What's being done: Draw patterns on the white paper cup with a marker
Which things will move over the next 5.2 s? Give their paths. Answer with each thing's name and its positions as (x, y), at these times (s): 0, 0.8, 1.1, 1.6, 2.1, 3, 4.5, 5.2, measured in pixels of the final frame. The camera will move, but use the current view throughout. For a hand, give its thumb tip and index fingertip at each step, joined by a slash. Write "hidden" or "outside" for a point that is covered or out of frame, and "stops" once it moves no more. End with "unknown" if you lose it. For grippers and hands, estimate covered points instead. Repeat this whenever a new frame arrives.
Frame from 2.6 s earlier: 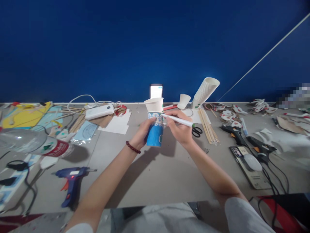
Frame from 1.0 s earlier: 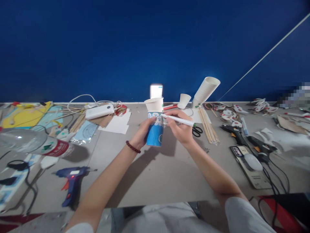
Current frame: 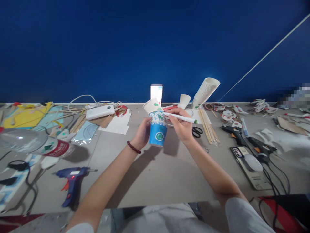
left hand: (154, 116)/(162, 117) (160, 118)/(161, 119) (161, 119)/(161, 118) (161, 119)/(160, 118) (161, 119)/(161, 118) (161, 119)/(160, 119) (161, 119)/(161, 119) (159, 117)/(160, 117)

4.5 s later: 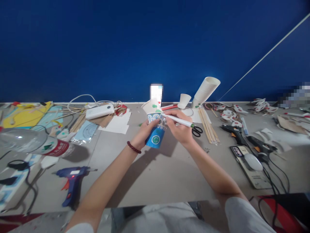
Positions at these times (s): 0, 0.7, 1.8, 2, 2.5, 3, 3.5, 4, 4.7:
blue and white paper cup craft: (155, 124) (155, 123) (127, 109) (129, 111) (153, 127) (152, 131) stops
white marker with green end: (178, 120) (182, 117) (179, 112) (188, 109) (184, 110) (183, 109) (178, 111) (171, 117) (166, 120)
green marker cap: (140, 124) (140, 124) (140, 124) (140, 124) (140, 124) (140, 124) (141, 123) (149, 116) (154, 120)
left hand: (161, 119)/(161, 119) (158, 117)/(160, 117) (119, 103)/(130, 103) (125, 103)/(132, 105) (155, 123)/(151, 125) (140, 123)/(139, 119) (139, 123)/(139, 123) (146, 119)/(145, 118) (154, 120)/(154, 120)
right hand: (168, 117)/(165, 116) (171, 114)/(169, 112) (173, 111)/(171, 109) (180, 105)/(178, 104) (176, 107)/(175, 106) (178, 103)/(174, 104) (173, 108)/(170, 108) (166, 115)/(162, 116) (168, 110)/(161, 124)

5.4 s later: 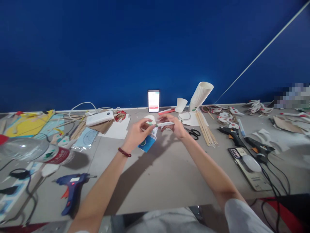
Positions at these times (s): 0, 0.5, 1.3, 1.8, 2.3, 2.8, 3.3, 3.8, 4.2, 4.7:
white marker with green end: (165, 124) (180, 114) (171, 124) stops
green marker cap: (155, 126) (181, 114) hidden hidden hidden hidden hidden hidden (181, 127) (181, 127)
white marker with blue end: (169, 129) (169, 129) (169, 129) (171, 130) (164, 125) (163, 122) (178, 125) (193, 133) (270, 112) (204, 114)
blue marker cap: (179, 131) (179, 131) (179, 134) (179, 136) (176, 137) (171, 137) (163, 138) (174, 146) (146, 125) (134, 127)
left hand: (154, 125)/(152, 124) (149, 125)/(139, 121) (152, 128)/(140, 119) (150, 125)/(147, 116) (162, 132)/(162, 139) (161, 128)/(161, 138) (169, 138)/(164, 144) (182, 146)/(168, 157) (148, 128)/(143, 137) (136, 128)/(134, 126)
right hand: (167, 118)/(160, 121) (175, 117)/(174, 116) (169, 125)/(167, 124) (168, 127)/(169, 129) (163, 125)/(164, 122) (161, 122)/(158, 121) (167, 121)/(173, 127) (176, 125)/(190, 140) (267, 97)/(261, 115) (198, 99)/(195, 114)

